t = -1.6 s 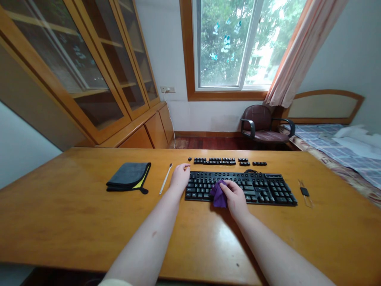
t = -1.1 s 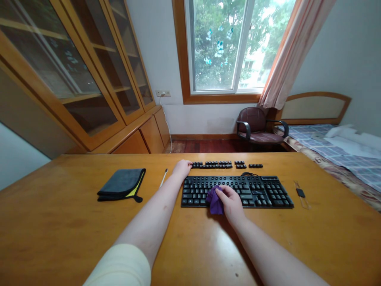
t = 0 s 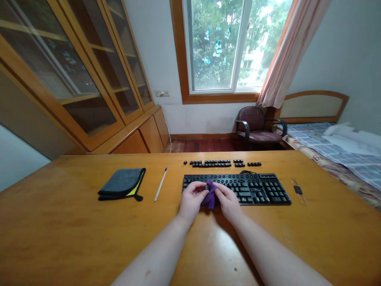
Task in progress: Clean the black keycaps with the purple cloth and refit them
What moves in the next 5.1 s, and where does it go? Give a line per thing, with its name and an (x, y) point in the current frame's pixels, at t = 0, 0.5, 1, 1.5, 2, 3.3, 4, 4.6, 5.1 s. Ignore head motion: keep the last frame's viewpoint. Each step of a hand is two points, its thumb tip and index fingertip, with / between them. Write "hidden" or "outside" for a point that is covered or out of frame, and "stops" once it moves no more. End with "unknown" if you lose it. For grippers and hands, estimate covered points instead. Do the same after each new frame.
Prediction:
left hand: (207, 190)/(205, 185) (209, 192)/(208, 189) (213, 195)/(209, 189) (212, 194)/(210, 187) (209, 189)/(207, 184) (212, 192)/(211, 184) (209, 191)/(207, 184) (209, 196)/(213, 188) (209, 192)/(207, 184)
right hand: (215, 188)/(210, 183) (213, 193)/(210, 189) (215, 189)/(213, 191) (214, 190)/(212, 188) (216, 188)/(213, 184) (218, 187)/(215, 187) (218, 187)/(215, 185) (212, 192)/(212, 192) (216, 186)/(214, 187)

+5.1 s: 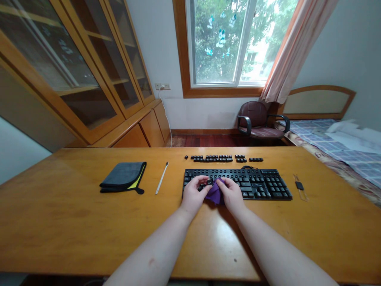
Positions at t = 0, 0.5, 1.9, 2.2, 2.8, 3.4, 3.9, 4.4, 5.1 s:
black keycap: (211, 182) (211, 182) (192, 171) (193, 172) hidden hidden hidden hidden hidden
left hand: (210, 187)/(208, 179) (209, 185)/(211, 179) (192, 173)/(195, 170) (193, 172)/(195, 171) stops

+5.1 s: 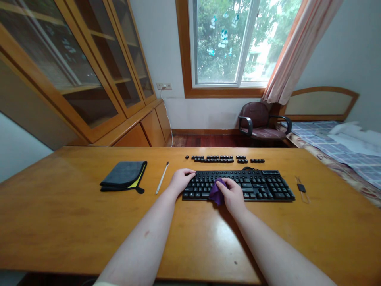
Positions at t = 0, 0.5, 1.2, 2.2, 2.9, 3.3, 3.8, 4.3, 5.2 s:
left hand: (194, 174)/(196, 174) (195, 177)/(197, 176) (195, 177)/(197, 177) (194, 176)/(196, 176) (198, 182)/(199, 179) (198, 185)/(199, 179) (198, 180)/(198, 181) (195, 160)/(196, 159) (198, 163)/(199, 161)

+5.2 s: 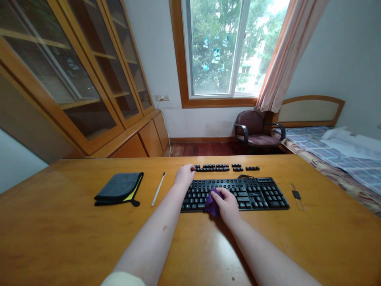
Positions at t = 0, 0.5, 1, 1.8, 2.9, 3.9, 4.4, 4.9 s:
black keycap: (194, 169) (205, 191) (207, 192) (208, 194) (207, 193) (208, 195) (207, 192) (205, 190)
left hand: (194, 173)/(195, 171) (205, 194)/(205, 190) (205, 194)/(206, 190) (205, 196)/(206, 194) (209, 198)/(208, 189) (207, 197)/(207, 191) (208, 197)/(206, 188) (206, 196)/(202, 184)

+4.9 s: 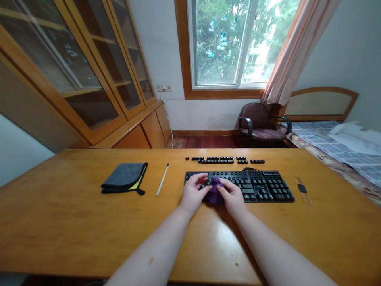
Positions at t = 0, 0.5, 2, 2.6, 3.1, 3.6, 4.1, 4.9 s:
black keycap: (210, 181) hidden (203, 176) (196, 170) hidden hidden hidden hidden
left hand: (211, 186)/(207, 175) (210, 194)/(217, 185) (204, 179)/(204, 173) (195, 171)/(199, 169) (199, 174)/(203, 172) stops
right hand: (218, 186)/(214, 181) (211, 193)/(215, 190) (218, 183)/(216, 183) stops

